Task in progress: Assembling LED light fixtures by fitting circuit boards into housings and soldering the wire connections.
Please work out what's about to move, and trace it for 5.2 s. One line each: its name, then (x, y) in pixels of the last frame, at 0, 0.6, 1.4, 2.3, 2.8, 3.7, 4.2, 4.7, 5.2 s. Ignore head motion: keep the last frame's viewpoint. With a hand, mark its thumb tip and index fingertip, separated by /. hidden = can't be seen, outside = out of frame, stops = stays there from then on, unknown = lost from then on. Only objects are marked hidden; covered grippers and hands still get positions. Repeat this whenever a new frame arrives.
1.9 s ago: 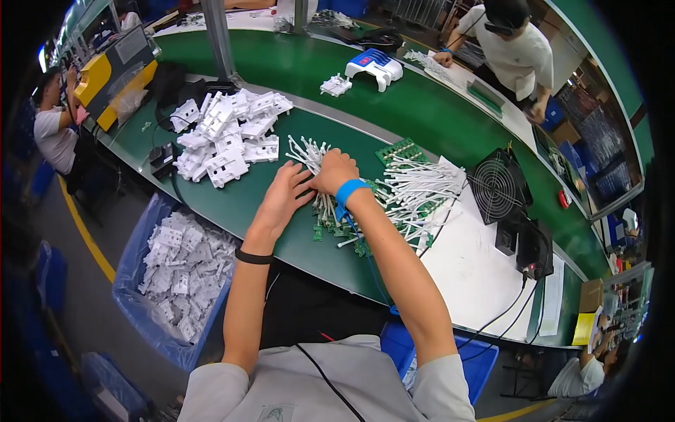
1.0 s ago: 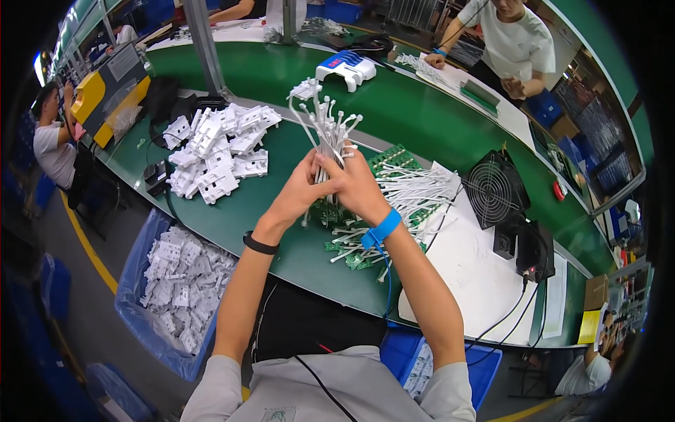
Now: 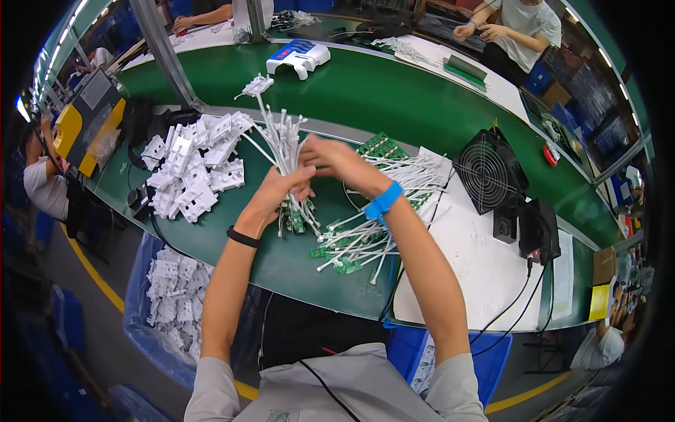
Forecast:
bundle of white wires with small green boards: (288, 171) (257, 164) (258, 166) stops
green circuit board panel with white wires: (399, 169) (399, 169) (399, 169) (399, 169) (399, 169) (387, 180) (389, 179) (394, 179) (392, 174)
left hand: (312, 164)/(308, 172) (266, 138)/(267, 168) (269, 139)/(270, 169) (270, 140)/(270, 168) (264, 139)/(266, 167) (268, 140)/(267, 167) (268, 140)/(268, 167) (269, 141)/(268, 167) (273, 142)/(270, 169)
right hand: (309, 133)/(300, 155) (334, 149)/(341, 148) (413, 206)/(397, 162) (403, 205)/(404, 162) (408, 198)/(403, 162) (414, 201)/(404, 176) (415, 192)/(410, 173) (398, 173)/(403, 157) (380, 194)/(407, 146)

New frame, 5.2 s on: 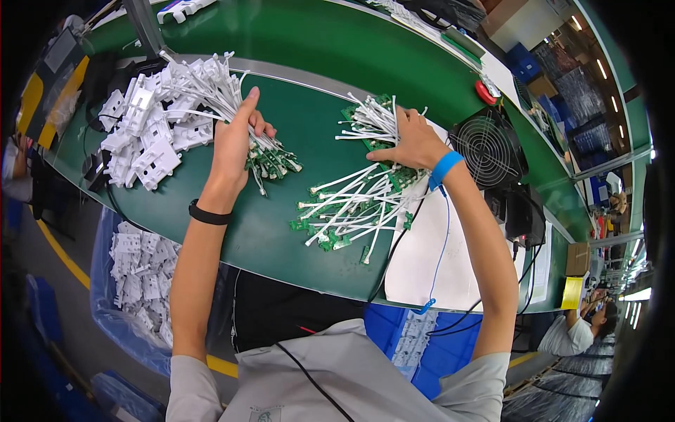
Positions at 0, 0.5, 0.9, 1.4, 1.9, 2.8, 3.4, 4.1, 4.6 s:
green circuit board panel with white wires: (385, 137) (377, 134) (374, 137) (374, 137) (374, 137) (369, 136) (368, 127) (381, 78) (461, 50)
single white wire: hidden hidden (408, 102) (405, 87) (430, 45) hidden hidden hidden hidden
right hand: (371, 159)/(402, 109) (362, 158)/(390, 101) (396, 101)/(414, 108) (401, 81)/(401, 89) (432, 59)/(427, 56) (360, 165)/(386, 111) (356, 149)/(382, 100) (361, 102)/(394, 62) (431, 65)/(463, 32)

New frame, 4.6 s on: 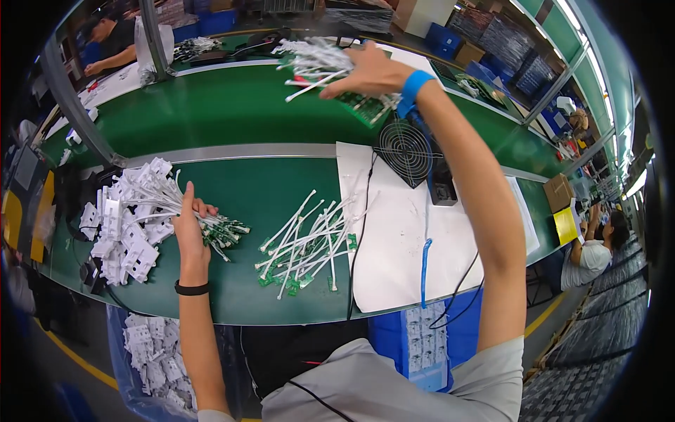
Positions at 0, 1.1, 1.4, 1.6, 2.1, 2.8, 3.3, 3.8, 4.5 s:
bundle of white wires with small green boards: (190, 213) (192, 217) (195, 218) (202, 191) (227, 181) (254, 191) (313, 220) (308, 220) (291, 194)
green circuit board panel with white wires: (340, 78) (535, 214) (517, 215) (535, 216) (517, 216) stops
small bunch of white wires with green boards: (306, 247) (306, 247) (306, 247) (306, 247) (306, 247) (306, 247) (306, 247) (306, 247) (273, 238)
left hand: (187, 182)/(193, 208) (189, 181)/(191, 206) (196, 179)/(199, 210) (215, 172)/(219, 190) (242, 182)/(241, 176) (268, 200)/(248, 222) (332, 230)/(298, 201) (315, 249)/(286, 201) (293, 216)/(281, 199)
right hand: (324, 101)/(349, 53) (525, 221)/(543, 216) (509, 219)/(526, 219) (547, 210)/(557, 209) (519, 185)/(523, 173) (436, 210)/(430, 191) (374, 234)/(383, 228) (361, 222)/(366, 214) (343, 190)/(334, 177)

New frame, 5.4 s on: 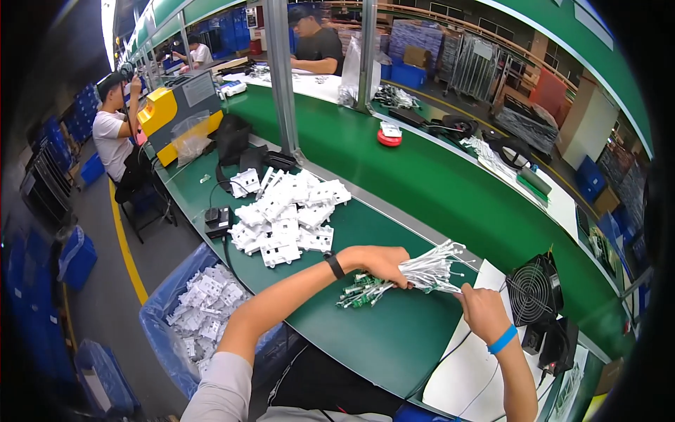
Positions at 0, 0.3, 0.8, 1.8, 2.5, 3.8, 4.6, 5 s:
bundle of white wires with small green boards: (403, 273) (398, 275) (403, 269) (411, 271) (406, 279) (406, 272) (440, 274) (441, 275)
left hand: (404, 287)/(405, 285) (404, 292)/(397, 292) (406, 285)/(402, 286) (422, 280)/(405, 283) (418, 297)/(393, 295) (416, 283)/(407, 285) (452, 290)/(454, 265) (446, 298)/(447, 288)
right hand: (457, 298)/(468, 299) (454, 303)/(471, 304) (468, 296)/(477, 299) (453, 305)/(461, 307) (476, 287)/(483, 294) (508, 275)/(508, 276) (446, 296)/(450, 289) (449, 297)/(449, 292)

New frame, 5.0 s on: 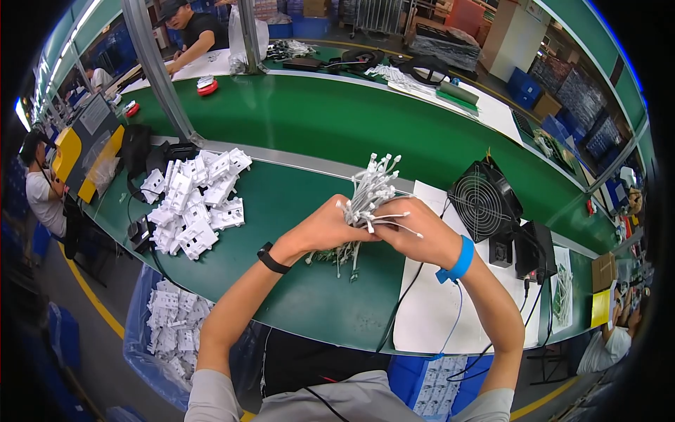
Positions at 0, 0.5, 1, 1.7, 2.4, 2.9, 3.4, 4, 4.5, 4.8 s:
bundle of white wires with small green boards: (360, 211) (338, 206) (351, 229) (357, 218) (355, 190) (345, 196) (344, 203) stops
small green circuit board with white wire: hidden hidden hidden hidden hidden hidden (345, 221) (415, 161) (383, 175) (374, 184)
left hand: (375, 234)/(374, 222) (358, 208)/(355, 212) (362, 240)/(363, 224) (369, 218)/(367, 204) (352, 200)/(344, 188) (343, 201)/(336, 176) (343, 211)/(336, 188) (346, 216)/(337, 187) (227, 206)/(211, 195) (229, 207)/(216, 197)
right hand: (375, 233)/(375, 227) (385, 211)/(397, 176) (340, 262)/(354, 203) (340, 217)/(347, 190) (406, 191)/(409, 175) (351, 228)/(346, 217) (358, 218)/(354, 211) (417, 166)/(410, 151) (380, 177)/(376, 167) (372, 186)/(371, 179)

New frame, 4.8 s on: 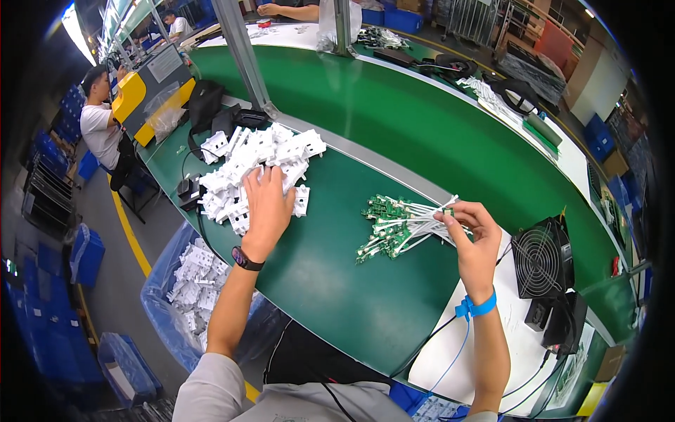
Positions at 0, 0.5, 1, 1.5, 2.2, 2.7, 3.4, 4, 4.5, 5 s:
small green circuit board with white wire: (449, 215) (445, 220) (439, 223) (423, 241) (414, 292) (446, 262) (490, 305) (493, 319) (495, 315) (495, 312)
white plastic housing: (272, 177) (296, 191) (335, 200) (392, 250) (395, 283) (425, 264) (478, 310) (486, 320) (489, 318) (486, 311)
black soldering iron: hidden hidden hidden hidden (559, 302) (559, 302) (559, 302) (560, 307) (565, 320) (528, 338)
left hand: (291, 190)/(280, 177) (306, 197)/(286, 176) (331, 203)/(328, 176) (383, 274)/(397, 228) (393, 298)/(401, 240) (443, 258)/(449, 237) (489, 306)/(501, 280) (494, 319)/(497, 303) (494, 317)/(501, 302) (476, 322)/(494, 300)
right hand: (447, 216)/(448, 209) (442, 222)/(445, 214) (436, 225)/(439, 218) (426, 234)/(418, 238) (413, 285)/(417, 277) (457, 295)/(449, 283) (530, 325)/(525, 321) (562, 295)/(560, 298) (571, 313)/(568, 315) (533, 334)/(534, 338)

